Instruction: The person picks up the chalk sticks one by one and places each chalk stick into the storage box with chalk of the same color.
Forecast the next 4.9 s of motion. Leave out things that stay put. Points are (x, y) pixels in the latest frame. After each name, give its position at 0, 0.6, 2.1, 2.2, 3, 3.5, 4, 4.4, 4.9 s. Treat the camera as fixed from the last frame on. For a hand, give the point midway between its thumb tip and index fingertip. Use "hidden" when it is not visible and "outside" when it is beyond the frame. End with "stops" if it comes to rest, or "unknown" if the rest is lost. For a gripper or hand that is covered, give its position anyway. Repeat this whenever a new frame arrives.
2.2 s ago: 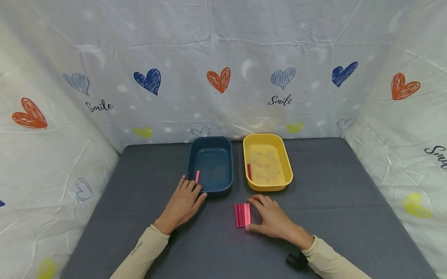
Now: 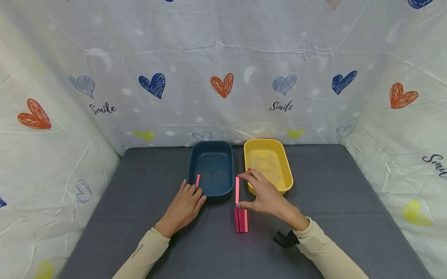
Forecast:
light pink chalk stick: (237, 190) (227, 173) (206, 169) (205, 169) (203, 177) stops
right hand: (224, 189) (214, 173) (193, 166) (193, 168) (191, 174) (188, 174) (191, 170) (200, 171) (211, 175)

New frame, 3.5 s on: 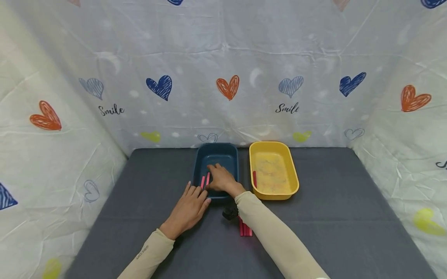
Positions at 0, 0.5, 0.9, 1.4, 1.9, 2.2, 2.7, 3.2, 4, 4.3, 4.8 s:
right hand: (193, 175) (196, 171) (204, 172) (216, 177) (224, 186) (228, 192) (233, 201) (235, 210) (238, 218) stops

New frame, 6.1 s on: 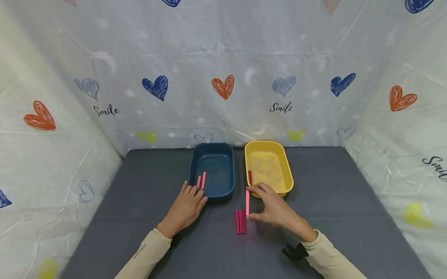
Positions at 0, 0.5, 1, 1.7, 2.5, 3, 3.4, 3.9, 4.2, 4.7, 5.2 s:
light pink chalk stick: (247, 203) (244, 195) (238, 187) (227, 176) (214, 172) (209, 172) (207, 172) (207, 175) (206, 176) stops
right hand: (233, 201) (229, 193) (224, 185) (213, 174) (201, 170) (196, 169) (194, 170) (193, 172) (193, 173) (193, 176) (193, 177)

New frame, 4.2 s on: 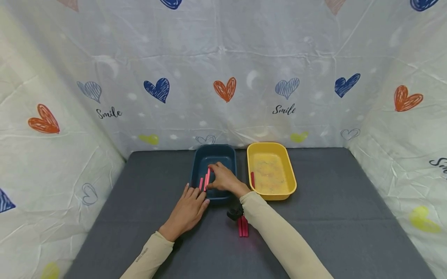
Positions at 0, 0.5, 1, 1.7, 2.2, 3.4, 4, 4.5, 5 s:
right hand: (195, 175) (195, 178) (195, 178) (194, 168) (200, 168) (233, 175) (247, 180) (257, 184) (264, 192)

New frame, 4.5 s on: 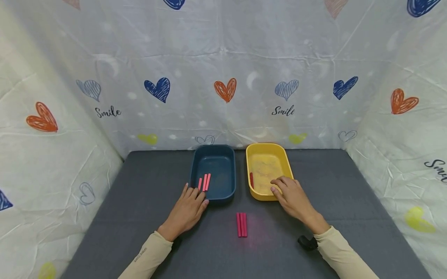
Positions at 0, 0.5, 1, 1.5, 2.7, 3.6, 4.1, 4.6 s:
left hand: (194, 198) (194, 197) (194, 197) (194, 198) (217, 205) (225, 217) (226, 221) (226, 222)
right hand: (256, 184) (263, 193) (265, 195) stops

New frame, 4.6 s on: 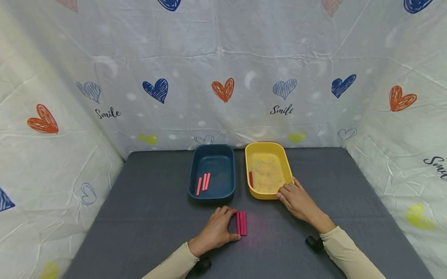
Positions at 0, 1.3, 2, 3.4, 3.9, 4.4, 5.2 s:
dark red chalk stick: (238, 223) (244, 191) (251, 174) (266, 164) (268, 167) (267, 172) (265, 178)
left hand: (225, 221) (232, 190) (238, 174) (253, 165) (255, 167) (253, 172) (250, 175)

